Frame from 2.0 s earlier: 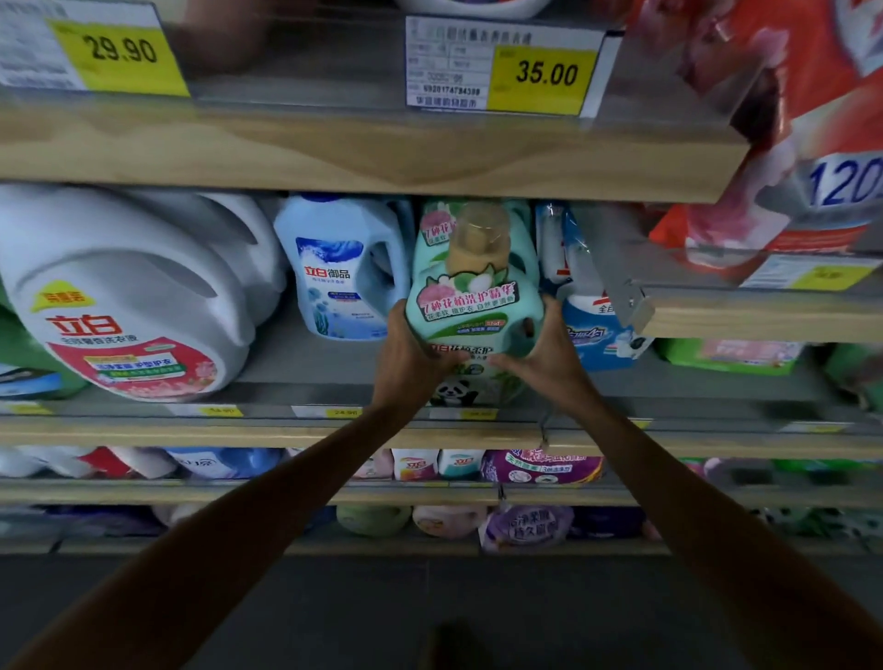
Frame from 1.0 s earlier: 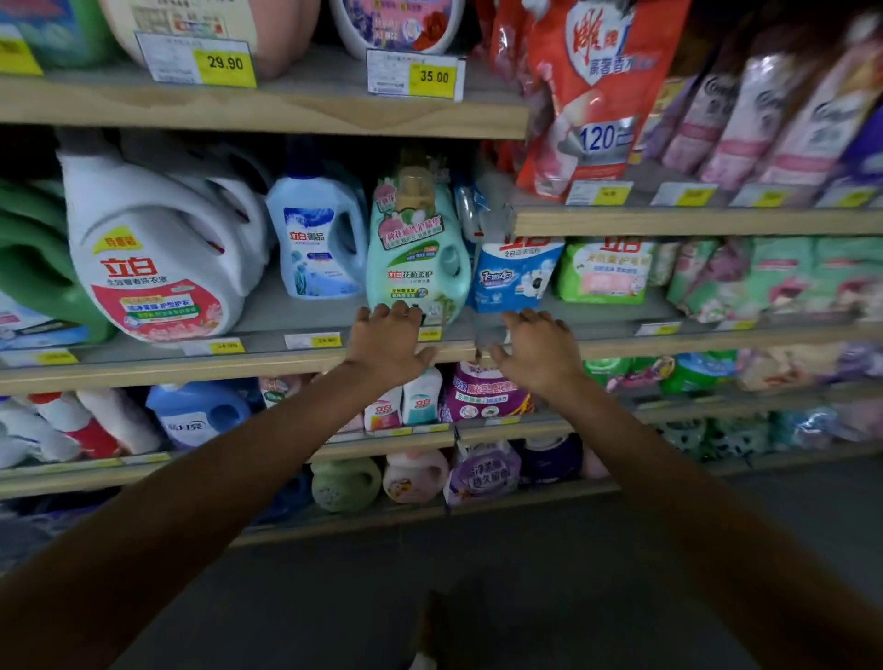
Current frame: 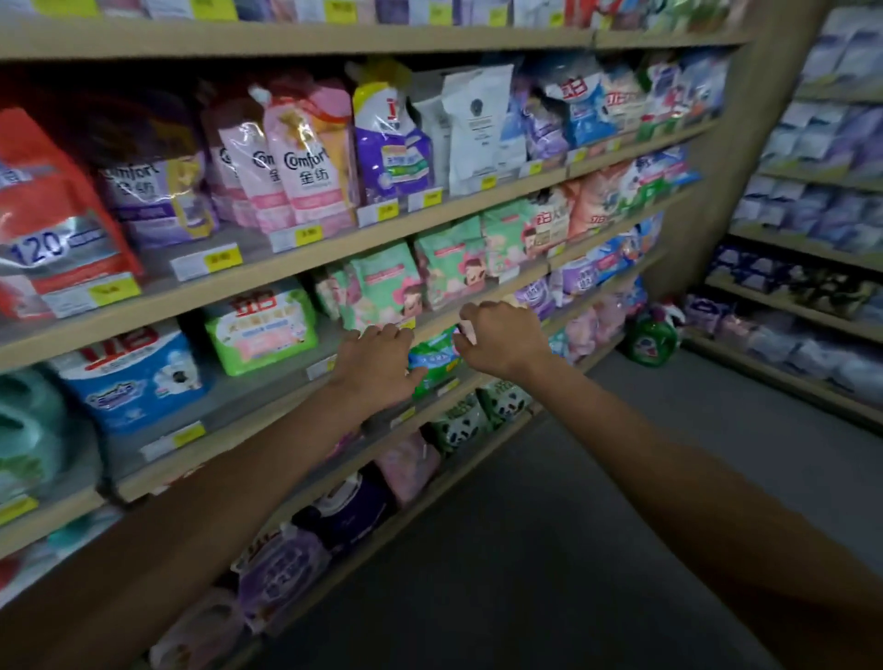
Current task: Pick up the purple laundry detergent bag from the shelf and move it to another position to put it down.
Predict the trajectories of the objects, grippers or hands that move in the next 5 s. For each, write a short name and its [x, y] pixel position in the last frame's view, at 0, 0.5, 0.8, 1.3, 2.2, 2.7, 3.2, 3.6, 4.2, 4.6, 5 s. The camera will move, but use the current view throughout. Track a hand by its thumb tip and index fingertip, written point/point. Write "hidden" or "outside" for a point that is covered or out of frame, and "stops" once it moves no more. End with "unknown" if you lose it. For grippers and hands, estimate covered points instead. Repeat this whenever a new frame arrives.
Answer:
purple Comfort spouted pouch: [542, 127] [542, 127] [542, 127] [542, 127] [538, 119] [551, 132] [535, 180] [501, 207] [373, 234] [244, 209] [168, 175]
left hand: [426, 366]/[407, 335] [521, 301]/[504, 282] [574, 238]/[560, 220] [561, 172]/[547, 155] [548, 139]/[541, 127] [562, 153]/[543, 136] [549, 178]/[533, 175] [520, 204]/[506, 199] [402, 233]/[384, 229] [267, 209]/[248, 205] [182, 173]/[170, 167]
right hand: [452, 327]/[461, 306] [546, 285]/[550, 275] [594, 231]/[597, 223] [582, 166]/[581, 155] [544, 128]/[542, 123] [558, 132]/[551, 130] [548, 174]/[544, 172] [518, 200]/[517, 199] [399, 224]/[399, 222] [267, 197]/[268, 199] [207, 190]/[206, 142]

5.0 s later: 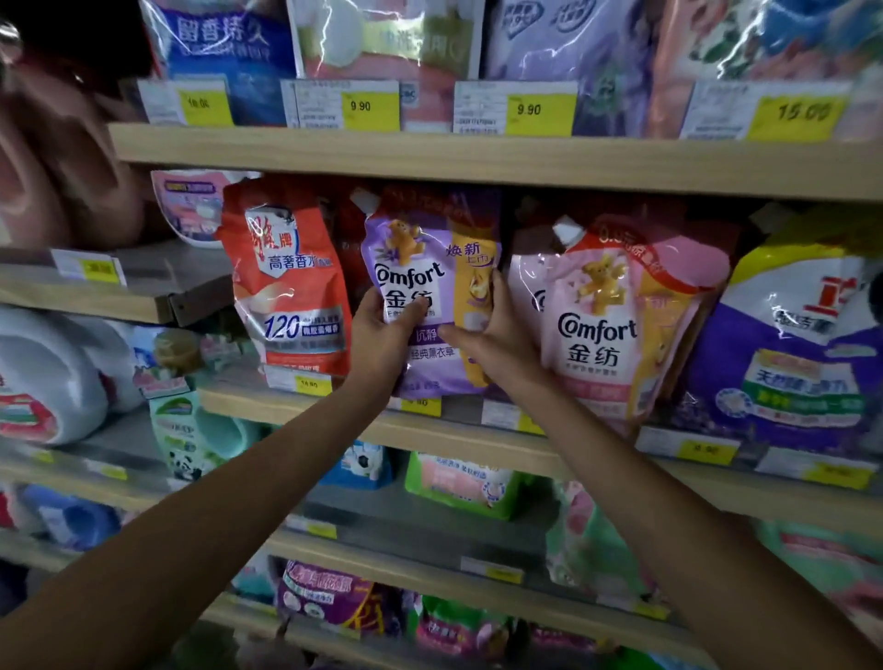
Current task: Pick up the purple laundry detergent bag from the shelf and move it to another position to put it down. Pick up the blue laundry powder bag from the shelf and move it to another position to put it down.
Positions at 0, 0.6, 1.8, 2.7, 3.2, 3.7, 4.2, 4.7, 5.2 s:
purple Comfort spouted pouch: [432, 290] [446, 285] [435, 335] stops
left hand: [420, 303]/[415, 292] [429, 304]/[424, 274] [452, 386]/[441, 360] outside outside outside outside outside outside
right hand: [438, 329]/[480, 271] [435, 319]/[494, 269] [466, 385]/[489, 377] outside outside outside outside outside outside

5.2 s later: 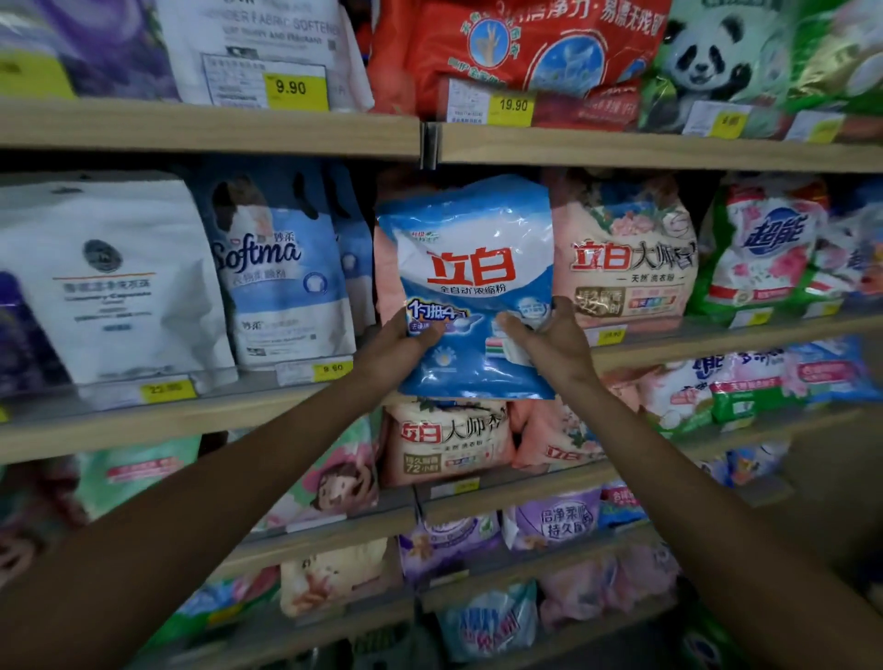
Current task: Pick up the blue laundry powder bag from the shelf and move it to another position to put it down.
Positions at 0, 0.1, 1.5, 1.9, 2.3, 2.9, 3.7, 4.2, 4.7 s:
blue and white laundry powder bag: [473, 289] [448, 314] outside outside outside outside outside outside outside
left hand: [441, 322]/[439, 316] [416, 352]/[416, 343] outside outside outside outside outside outside outside
right hand: [498, 313]/[535, 300] [477, 338]/[516, 327] outside outside outside outside outside outside outside

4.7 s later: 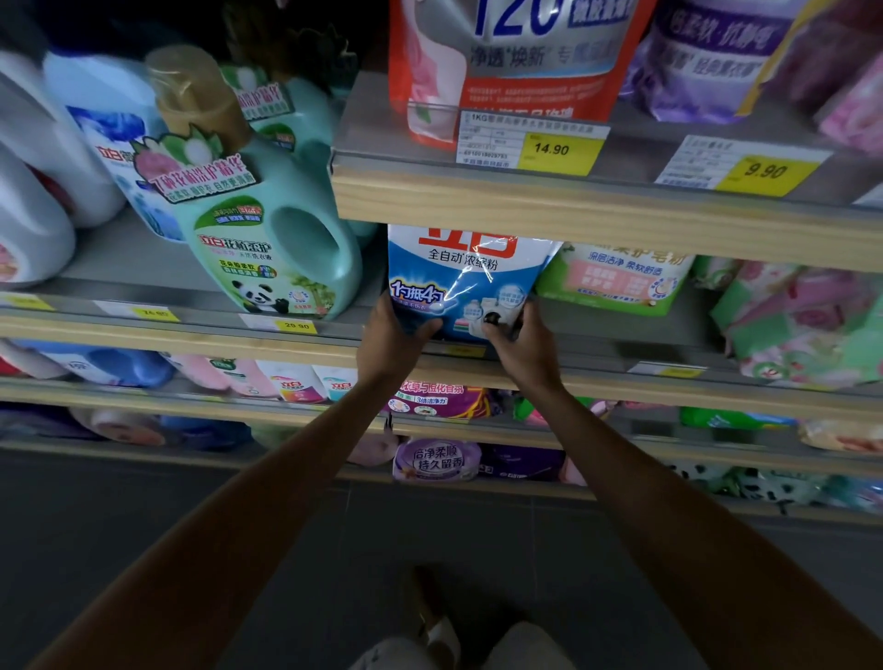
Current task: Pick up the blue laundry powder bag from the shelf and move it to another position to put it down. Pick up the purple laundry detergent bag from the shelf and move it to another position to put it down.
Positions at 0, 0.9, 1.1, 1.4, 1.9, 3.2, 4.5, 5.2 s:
left hand: [439, 323]/[403, 296] [609, 516]/[561, 421] [672, 611]/[600, 456] outside/[105, 393] unknown
right hand: [483, 323]/[505, 305] [756, 485]/[758, 420] outside unknown

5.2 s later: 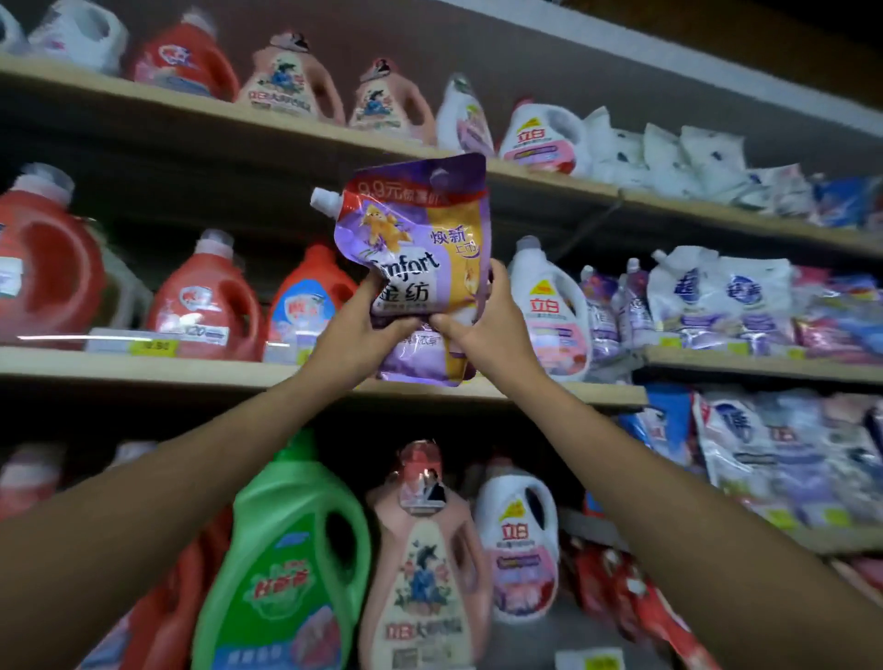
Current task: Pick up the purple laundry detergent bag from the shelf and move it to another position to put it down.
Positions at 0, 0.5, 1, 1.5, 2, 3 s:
purple Comfort spouted pouch: [421, 267] [705, 430] [839, 535] [830, 592] [801, 624] [789, 637]
left hand: [417, 323]/[405, 271] [717, 493]/[677, 439] [858, 595]/[794, 537] [848, 642]/[802, 600] [817, 664]/[783, 634] outside/[768, 664]
right hand: [429, 321]/[468, 271] [732, 482]/[755, 447] [875, 590]/outside [865, 639]/[866, 598] [826, 660]/[819, 621] outside/[805, 624]

